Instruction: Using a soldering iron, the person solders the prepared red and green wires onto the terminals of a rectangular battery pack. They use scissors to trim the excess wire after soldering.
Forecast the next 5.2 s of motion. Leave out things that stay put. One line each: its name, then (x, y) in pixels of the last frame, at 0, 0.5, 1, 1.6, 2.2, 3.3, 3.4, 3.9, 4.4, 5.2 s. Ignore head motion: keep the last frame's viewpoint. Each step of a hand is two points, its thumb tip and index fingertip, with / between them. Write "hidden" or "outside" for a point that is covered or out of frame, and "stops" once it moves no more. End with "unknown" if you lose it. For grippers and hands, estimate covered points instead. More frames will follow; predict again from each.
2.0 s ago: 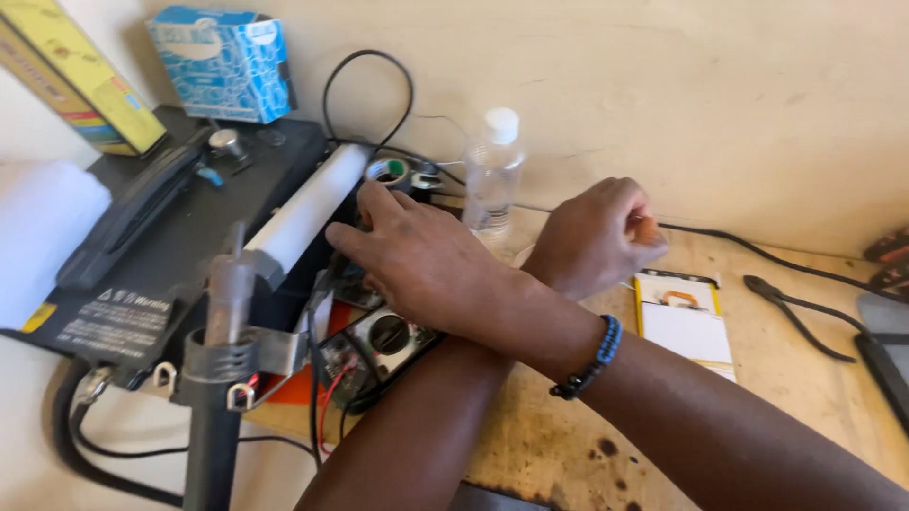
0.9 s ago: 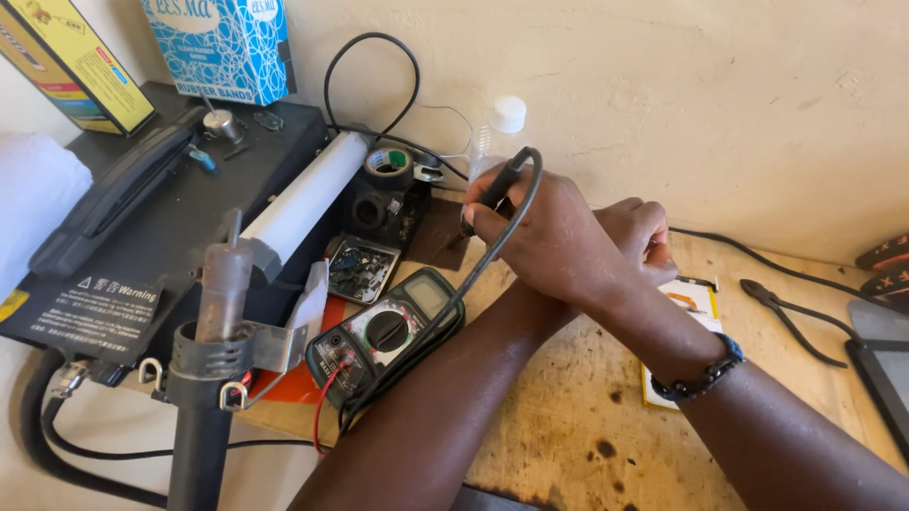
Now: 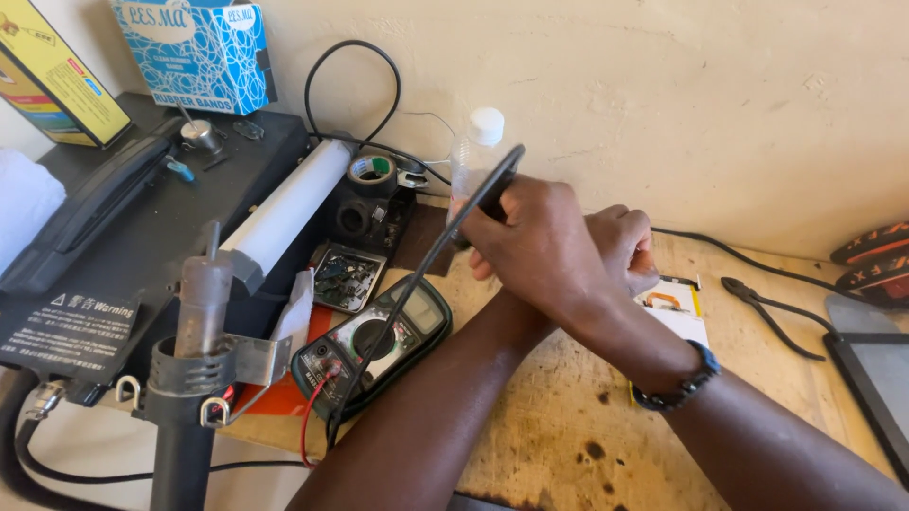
black corded soldering iron: (480, 210) (682, 116) (876, 227) (809, 240) (782, 244) (781, 243) (779, 243) (780, 243) (781, 242) (791, 241)
left hand: (645, 261)/(632, 261) (643, 267)/(636, 271) (623, 259)/(621, 258) (649, 295)/(651, 287) (642, 297)/(649, 293) (648, 296)/(656, 293) (647, 296)/(656, 294) (646, 295)/(654, 293) (648, 290)/(656, 290) (649, 274)/(659, 276)
right hand: (463, 207)/(470, 236) (646, 101)/(633, 122) (887, 203)/outside (823, 216)/(807, 215) (783, 224)/(765, 220) (773, 224)/(757, 217) (774, 225)/(759, 218) (771, 224)/(755, 218) (764, 228)/(753, 218) (772, 245)/(763, 232)

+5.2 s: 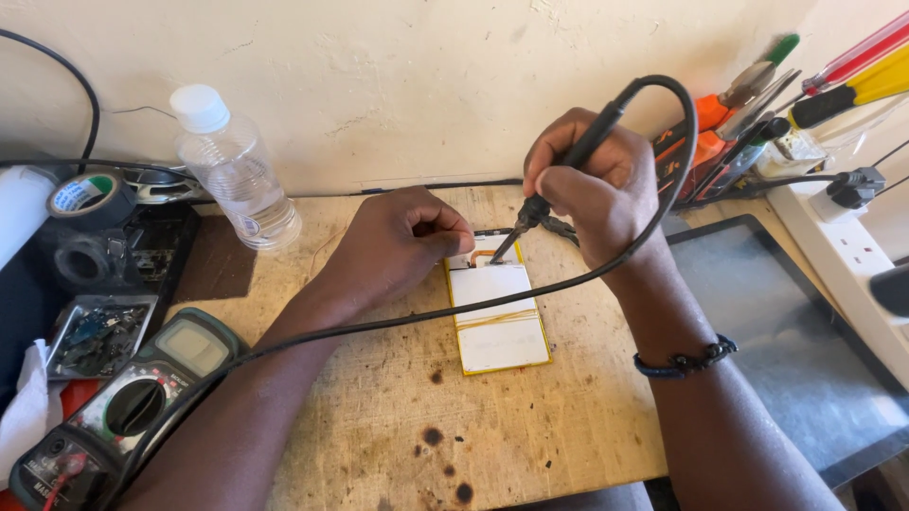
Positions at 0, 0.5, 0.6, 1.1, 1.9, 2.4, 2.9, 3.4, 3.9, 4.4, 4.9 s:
black corded soldering iron: (555, 180) (555, 192) (556, 193) (592, 184) (595, 190) (589, 192) stops
left hand: (458, 240)/(470, 238) (465, 244)/(474, 244) (465, 244)/(474, 243) (481, 252)/(486, 249) (487, 267)/(490, 270) stops
right hand: (542, 187)/(531, 176) (543, 201)/(532, 194) (540, 202)/(530, 196) (584, 191)/(572, 181) (595, 193)/(577, 186) (589, 196)/(570, 191) (586, 198)/(568, 195) stops

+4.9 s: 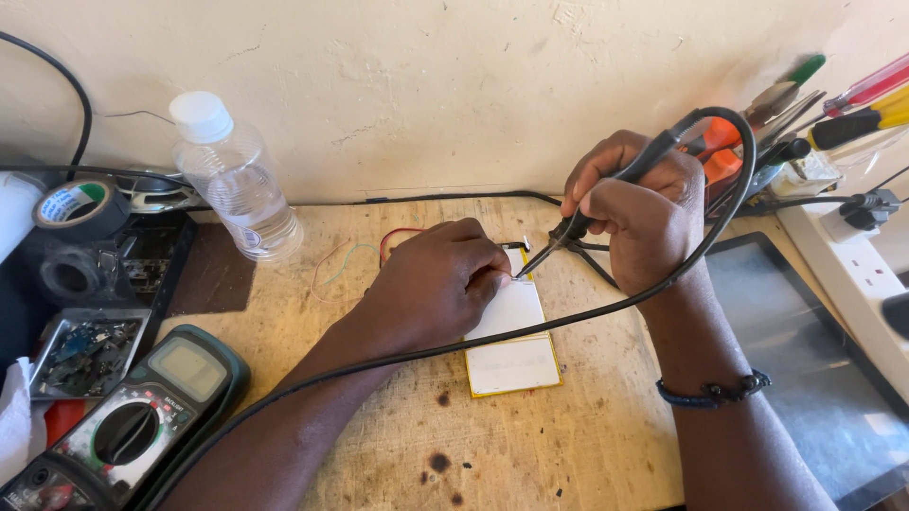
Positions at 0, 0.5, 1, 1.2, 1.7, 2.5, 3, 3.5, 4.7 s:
black corded soldering iron: (596, 204) (596, 205) (597, 203) (599, 201) (598, 201) (585, 206) (581, 208) stops
left hand: (495, 274)/(501, 280) (493, 268)/(500, 272) (487, 262)/(498, 263) (484, 260)/(496, 259) (475, 258)/(482, 263) (477, 267)/(481, 272) (476, 266)/(480, 274) (482, 269)/(481, 274) (482, 269)/(481, 273)
right hand: (594, 210)/(580, 206) (598, 213)/(582, 209) (597, 212)/(581, 206) (602, 207)/(585, 199) (600, 205)/(585, 196) (587, 211)/(569, 199) (585, 214)/(562, 207) (581, 214)/(558, 209) (576, 218)/(552, 212)

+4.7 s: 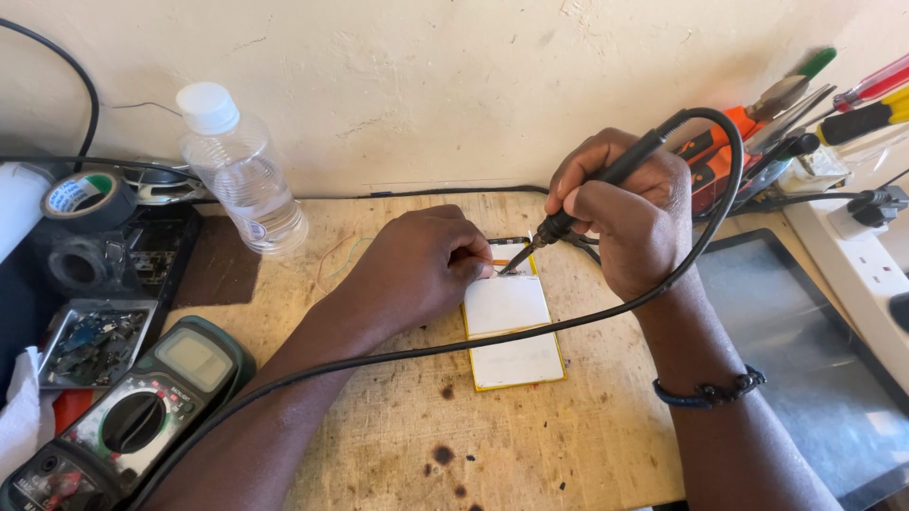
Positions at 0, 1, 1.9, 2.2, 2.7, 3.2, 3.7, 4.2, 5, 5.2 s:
black corded soldering iron: (578, 203) (581, 204) (604, 179) (589, 179) (599, 168) (618, 169) (610, 166) (656, 154) (576, 158) (578, 153)
thin bright red wire: (405, 224) (405, 224) (405, 224) (405, 224) (405, 224) (433, 219) (440, 209) (522, 226) (582, 225) (583, 212)
left hand: (485, 265)/(483, 269) (468, 255)/(481, 272) (380, 223)/(382, 238) (392, 210)/(404, 225) (394, 224)/(428, 213) (407, 216)/(419, 222) (413, 204)/(422, 213) (493, 230)/(499, 231) (510, 224)/(504, 239) (504, 214)/(505, 232)
right hand: (580, 214)/(556, 208) (584, 215)/(562, 211) (601, 182)/(595, 171) (584, 181)/(578, 174) (570, 162)/(595, 164) (593, 146)/(613, 159) (557, 176)/(602, 156) (625, 168)/(626, 125) (532, 203)/(534, 151) (527, 207)/(535, 146)

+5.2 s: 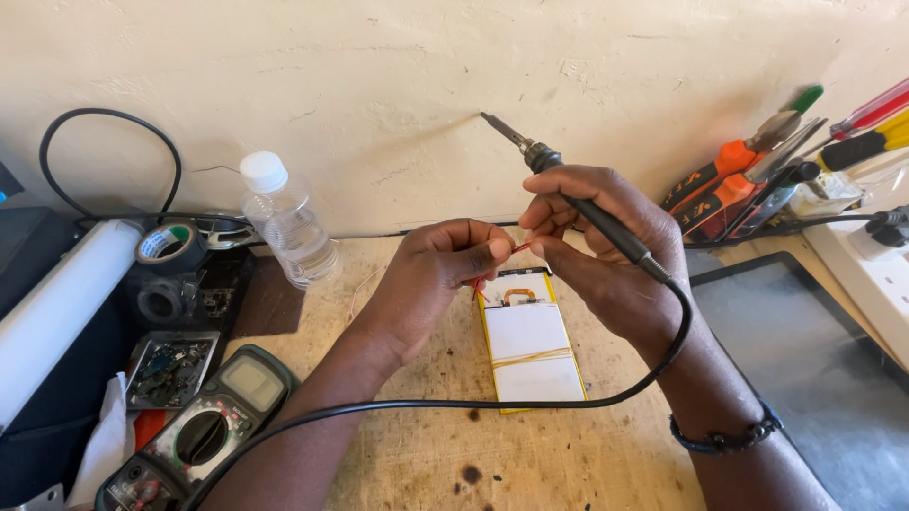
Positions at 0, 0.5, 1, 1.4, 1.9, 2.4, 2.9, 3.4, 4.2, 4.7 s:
thin bright red wire: (511, 253) (498, 260) (507, 255) (511, 254) (509, 248) (511, 249) (513, 245) (518, 246) (516, 245) (510, 272)
thin dark red wire: hidden (489, 293) (494, 292) (484, 297) (481, 295) (482, 294) (485, 284) (480, 292) (478, 284) (448, 269)
left hand: (509, 246)/(511, 262) (443, 259)/(465, 269) (454, 242)/(456, 250) (518, 270)/(512, 255) (512, 266)/(506, 250) (512, 263)/(507, 251) (503, 246)/(496, 245) (518, 264)/(515, 250) (508, 245)/(496, 256) (476, 235)/(475, 243)

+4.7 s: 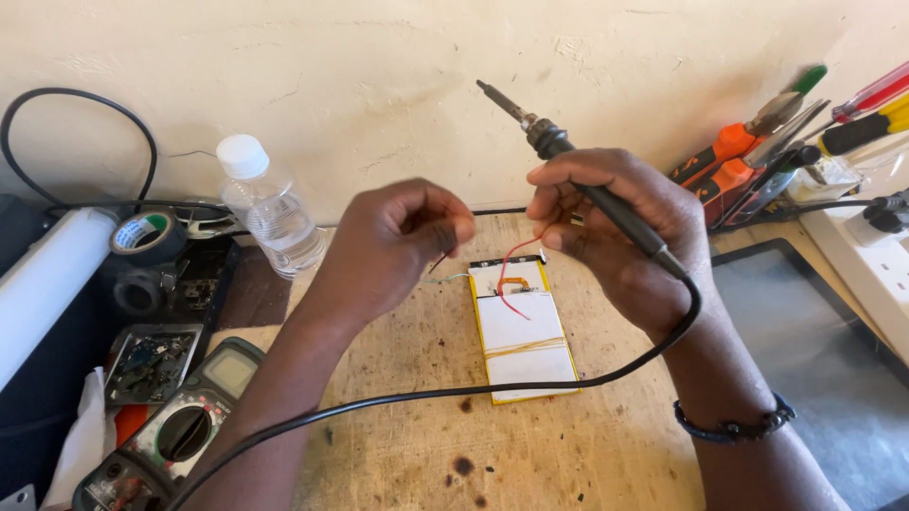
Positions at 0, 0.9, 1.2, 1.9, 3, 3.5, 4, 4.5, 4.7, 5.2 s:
black corded soldering iron: (574, 166) (532, 202) (523, 201) (559, 176) (590, 176) (543, 194) (525, 208) stops
thin bright red wire: (504, 265) (472, 279) (478, 272) (476, 300) (422, 250) (437, 247) (438, 241) stops
thin dark red wire: (440, 260) (428, 312) stops
left hand: (470, 225)/(468, 233) (438, 316)/(436, 295) (491, 275)/(491, 259) (489, 303)/(512, 283) (421, 214)/(428, 228) (420, 232)/(426, 228) stops
right hand: (536, 234)/(538, 179) (505, 251)/(492, 228) (500, 253)/(487, 229) (536, 224)/(521, 198) (599, 156)/(553, 158) (537, 187)/(517, 192) (521, 204)/(501, 205) stops

